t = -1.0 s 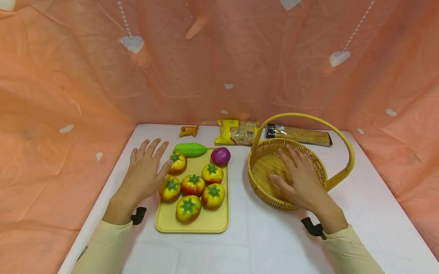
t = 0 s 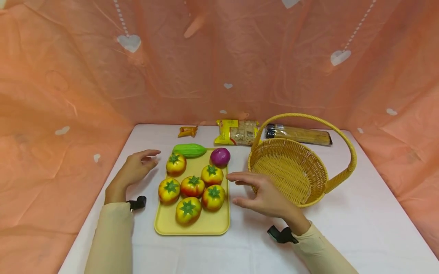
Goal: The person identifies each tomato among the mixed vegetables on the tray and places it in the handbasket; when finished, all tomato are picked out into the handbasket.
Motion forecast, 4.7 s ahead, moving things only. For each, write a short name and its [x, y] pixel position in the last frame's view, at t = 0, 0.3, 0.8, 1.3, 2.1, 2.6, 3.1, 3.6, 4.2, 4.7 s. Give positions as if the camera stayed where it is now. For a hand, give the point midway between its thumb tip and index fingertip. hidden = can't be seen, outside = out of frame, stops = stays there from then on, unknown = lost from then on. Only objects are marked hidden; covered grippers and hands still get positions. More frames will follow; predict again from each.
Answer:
yellow-red tomato: [213, 197] [213, 197] [211, 200] [212, 201] [240, 192] [279, 174] [268, 171] [265, 179] stops
left hand: [156, 157] [165, 159] [166, 163] unknown
right hand: [227, 190] [213, 192] [210, 198] [209, 201] [237, 190] [278, 173] [267, 172] [262, 180] [261, 173] [234, 174]

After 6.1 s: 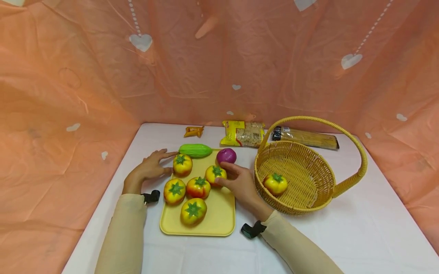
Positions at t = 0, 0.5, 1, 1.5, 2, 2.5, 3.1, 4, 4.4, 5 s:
yellow-red tomato: [216, 176] [219, 175] [263, 185] [296, 189] [283, 188] [276, 186] [281, 192] stops
right hand: [215, 172] [217, 173] [261, 184] [293, 187] [279, 186] [272, 186] [265, 187] [205, 204] [198, 206] [192, 211]

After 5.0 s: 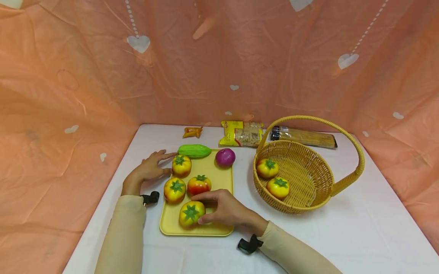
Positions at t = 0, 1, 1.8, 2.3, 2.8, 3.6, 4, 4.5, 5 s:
yellow-red tomato: [192, 214] [255, 173] [272, 181] [273, 183] [272, 182] [270, 179] stops
yellow-red tomato: [199, 186] [199, 186] [199, 186] [199, 186] [199, 186] [199, 186] [196, 195] [206, 188] [254, 184]
right hand: [191, 211] [256, 171] [272, 180] [271, 175] [250, 175] [203, 186] [197, 193] [208, 188] [256, 184]

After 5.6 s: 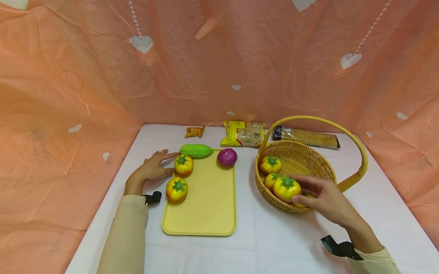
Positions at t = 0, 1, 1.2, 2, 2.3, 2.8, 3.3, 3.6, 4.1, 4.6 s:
yellow-red tomato: [287, 189] [271, 187] stops
yellow-red tomato: [176, 190] [176, 190] [176, 190] [176, 190] [176, 190] [176, 190] [176, 192] [178, 195] [198, 196] [252, 199]
right hand: [287, 188] [275, 182] [270, 182] [208, 185] [190, 187] [178, 188] [173, 191] [174, 193] [196, 194] [250, 197]

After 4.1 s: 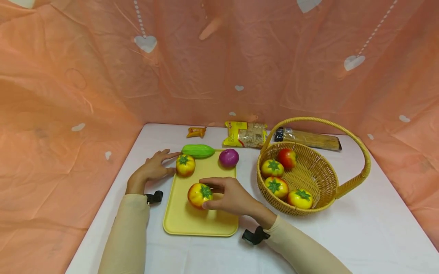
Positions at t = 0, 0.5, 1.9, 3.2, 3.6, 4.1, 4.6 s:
yellow-red tomato: [200, 196] [254, 200] [282, 187] [280, 193] stops
right hand: [198, 194] [252, 197] [279, 186] [212, 171] [192, 165] [184, 163] [180, 162]

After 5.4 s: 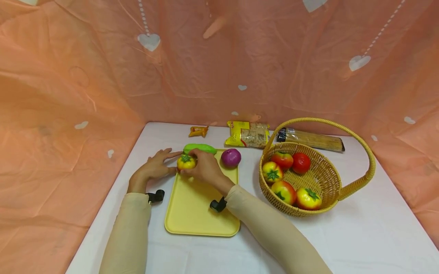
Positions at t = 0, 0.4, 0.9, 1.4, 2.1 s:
yellow-red tomato: [187, 164] [183, 174] [206, 188] [264, 174] [279, 182]
right hand: [182, 162] [180, 173] [205, 186] [263, 174] [276, 182]

